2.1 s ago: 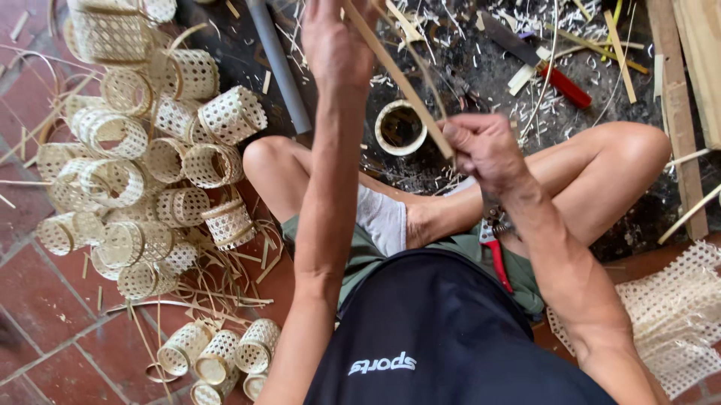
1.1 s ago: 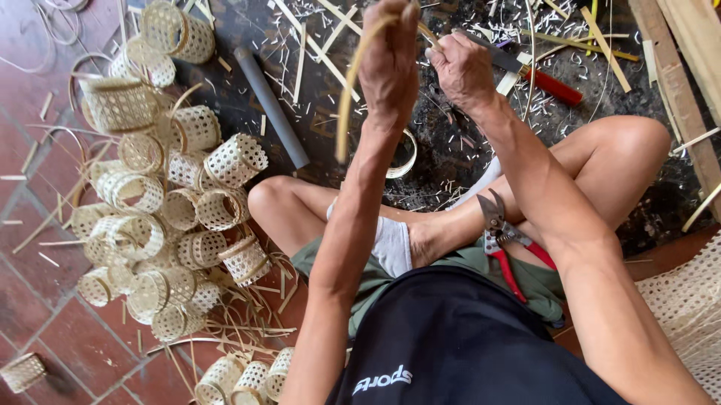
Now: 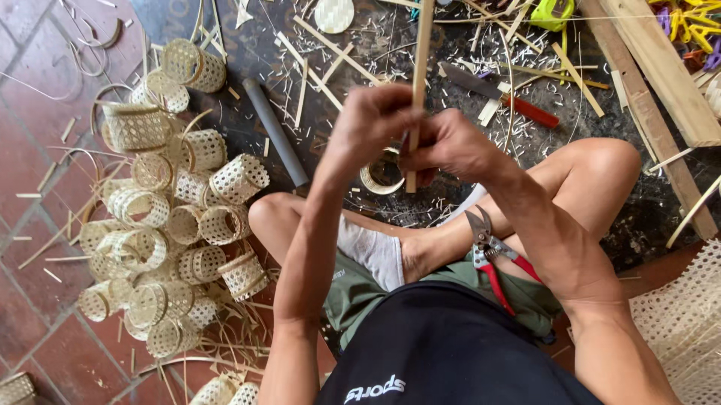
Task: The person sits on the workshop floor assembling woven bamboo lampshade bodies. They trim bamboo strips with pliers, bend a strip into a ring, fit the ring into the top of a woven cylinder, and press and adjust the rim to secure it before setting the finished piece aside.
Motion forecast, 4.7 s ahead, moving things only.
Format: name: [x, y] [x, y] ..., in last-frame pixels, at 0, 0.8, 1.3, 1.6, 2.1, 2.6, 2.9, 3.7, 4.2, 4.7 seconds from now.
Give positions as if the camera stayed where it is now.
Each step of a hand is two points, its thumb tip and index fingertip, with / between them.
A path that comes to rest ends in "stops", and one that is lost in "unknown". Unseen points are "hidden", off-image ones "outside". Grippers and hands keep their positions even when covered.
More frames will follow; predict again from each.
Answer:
long yellowish bamboo strip: [422, 62] [424, 91] [479, 95] [466, 106] [471, 123] [521, 164] [518, 174] [476, 181] [471, 153] [472, 195]
straight flat bamboo strip: [417, 101] [420, 113] [453, 143] [442, 145] [451, 159] [465, 204] [455, 216] [412, 266] [409, 217] hidden
red-handled pruning shears: [490, 249] [490, 249] [490, 249] [490, 249] [490, 249] [490, 249] [490, 249] [490, 249] [489, 248] [483, 230]
left hand: [418, 100]/[417, 86] [413, 150]/[415, 145] [424, 206]/[433, 201] [413, 205]/[411, 196] [425, 218]/[434, 214] [414, 262]/[415, 265] [395, 274]/[395, 281] [448, 213]/[457, 221] [444, 182]/[456, 177] [450, 208]/[464, 197]
right hand: [404, 163]/[403, 162] [418, 177]/[414, 175] [447, 123]/[448, 109] [449, 108]/[456, 92] [430, 186]/[428, 171] [469, 191]/[482, 183] [462, 195]/[473, 195] [452, 209]/[467, 209] [490, 275]/[506, 232] [483, 244]/[485, 194]

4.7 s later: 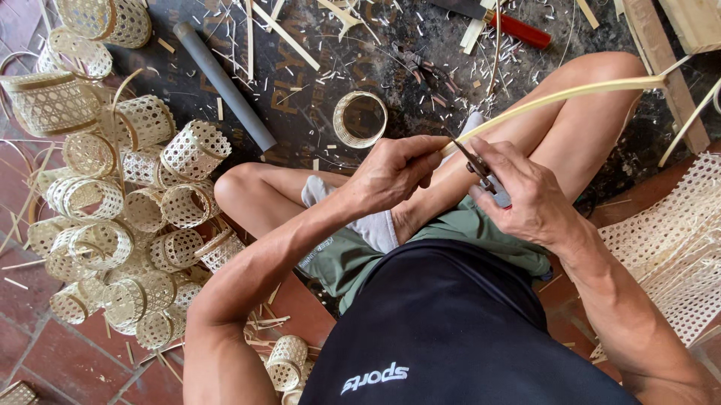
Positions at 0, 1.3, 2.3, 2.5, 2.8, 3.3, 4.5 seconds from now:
long yellowish bamboo strip: [462, 138] [419, 65] [408, 147] [413, 140] [382, 138] [358, 188] [380, 148]
straight flat bamboo strip: hidden hidden [404, 152] [408, 152] [530, 55] [692, 124] [692, 124]
thin curved pale bamboo strip: [689, 121] [689, 121] [689, 121] [689, 121] [689, 121] hidden [438, 114]
red-handled pruning shears: [487, 180] [510, 160] [514, 185] stops
left hand: [439, 156]/[452, 142] [419, 73]/[420, 79] [419, 68]/[423, 70] [425, 61]/[430, 64] [373, 73]/[380, 75] [336, 120]/[349, 116] [359, 82]/[375, 76]
right hand: [477, 190]/[476, 136] [493, 184]/[521, 145] [416, 121]/[415, 113] [424, 107]/[422, 104] [556, 34]/[551, 40] outside [524, 181]/[531, 179]

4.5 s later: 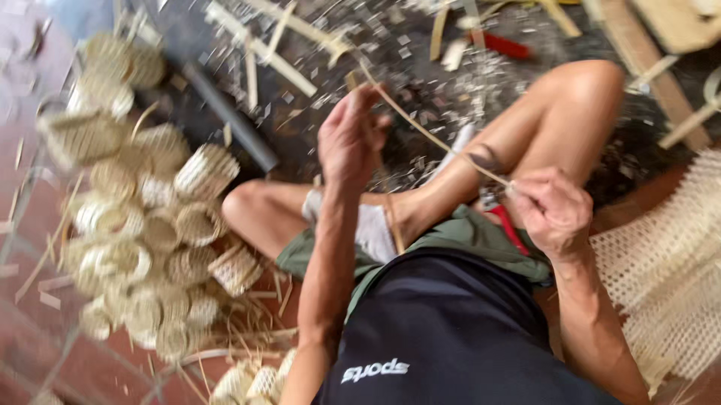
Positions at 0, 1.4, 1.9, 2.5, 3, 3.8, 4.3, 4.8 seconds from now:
long yellowish bamboo strip: [375, 163] [359, 146] [269, 236] [326, 203] [320, 220] [307, 230] [336, 240] [362, 203]
thin curved pale bamboo strip: [422, 129] [390, 59] stops
dark metal pliers: [415, 94] [415, 94] [421, 93] [400, 173] [393, 204] [390, 240] [397, 232] [463, 176]
left hand: [352, 103]/[367, 96] [251, 137]/[282, 145] [262, 249]/[266, 240] [358, 179]/[356, 166] [362, 197]/[355, 194] [357, 251]/[350, 248] [345, 243]/[342, 238] [233, 201]/[238, 178]
right hand: [517, 189]/[523, 187] [444, 123]/[430, 134] [430, 124]/[444, 99] [452, 187]/[433, 172] [437, 209]/[431, 207] [451, 266]/[452, 264] [454, 254]/[447, 253] [475, 188]/[461, 184]

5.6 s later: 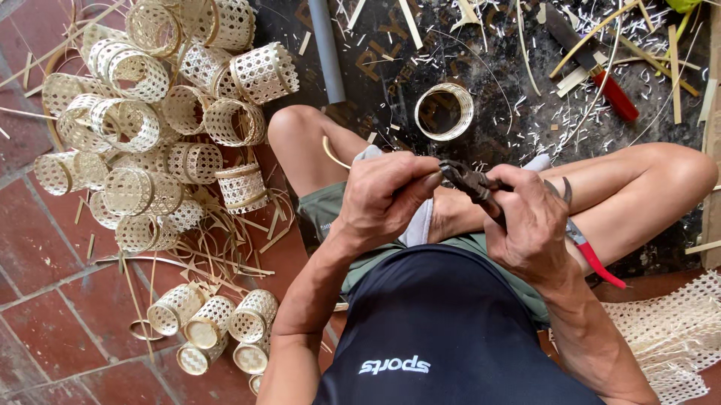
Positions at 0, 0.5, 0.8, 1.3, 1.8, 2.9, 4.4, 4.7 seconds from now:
long yellowish bamboo strip: [366, 171] [388, 170] [369, 183] [380, 186] [374, 191] [394, 161] [419, 189] [432, 178]
dark metal pliers: [475, 188] [461, 235] [467, 218] [462, 227] [461, 231] [497, 109] stops
left hand: [438, 178]/[436, 167] [434, 216]/[429, 212] [432, 203]/[430, 194] [433, 218]/[429, 212] [431, 221]/[423, 217] [282, 153]/[310, 157] [379, 173]/[387, 184] [392, 185]/[401, 189]
right hand: [494, 204]/[495, 195] [475, 272]/[484, 273] [477, 236]/[470, 224] [473, 261]/[483, 263] [472, 247]/[476, 248] [470, 160]/[465, 144] [452, 154]/[455, 168] [463, 144]/[460, 166]

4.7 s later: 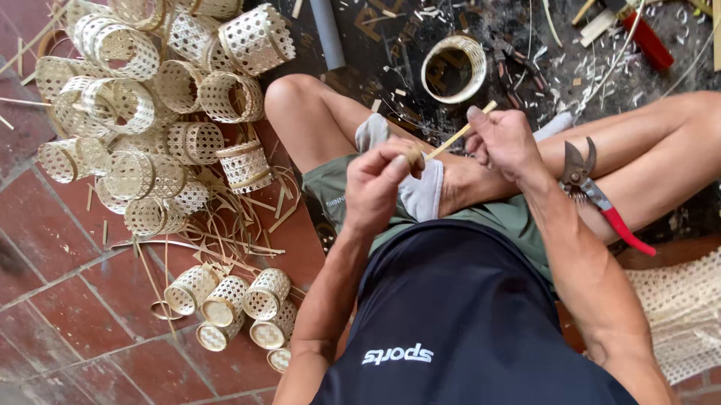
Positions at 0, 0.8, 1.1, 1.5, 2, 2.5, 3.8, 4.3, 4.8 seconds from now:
long yellowish bamboo strip: [442, 146] [414, 187] [406, 177] [411, 187] [442, 154] [500, 152] [558, 40] [513, 67] [472, 53]
left hand: [399, 156]/[409, 159] [451, 124]/[457, 108] [438, 138]/[448, 129] [444, 141]/[451, 133] [409, 124]/[404, 115] [429, 194]/[436, 185] [420, 92]/[405, 69] [417, 81]/[423, 63] [421, 116]/[437, 96]
right hand: [475, 108]/[471, 133] [469, 86]/[474, 90] [446, 110]/[456, 117] [448, 112]/[449, 114] [498, 199]/[487, 185] [568, 129]/[555, 120] [672, 107]/[669, 86] [628, 92]/[621, 78] [579, 59]/[569, 48]

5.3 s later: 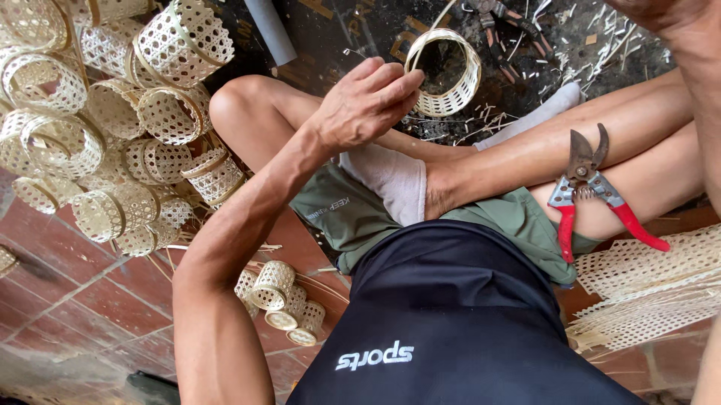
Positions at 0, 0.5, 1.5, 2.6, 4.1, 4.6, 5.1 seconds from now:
long yellowish bamboo strip: [445, 11] [440, 65] [405, 144] [468, 142] [483, 170] [477, 165] [475, 165]
woven bamboo cylinder: [442, 73] [441, 179] [406, 251] [456, 190] [451, 221] [451, 213] [447, 216]
left hand: [399, 111]/[414, 92] [401, 225]/[415, 216] [414, 274]/[412, 258] [437, 184]/[366, 130] [452, 187]/[456, 159] [445, 198]/[449, 163] [440, 205]/[439, 168]
right hand: [570, 14]/[561, 6] [521, 41]/[512, 38] [486, 79]/[474, 84] [570, 147]/[550, 156] [565, 159]/[545, 148] [556, 151]/[528, 141] [557, 154]/[527, 145]

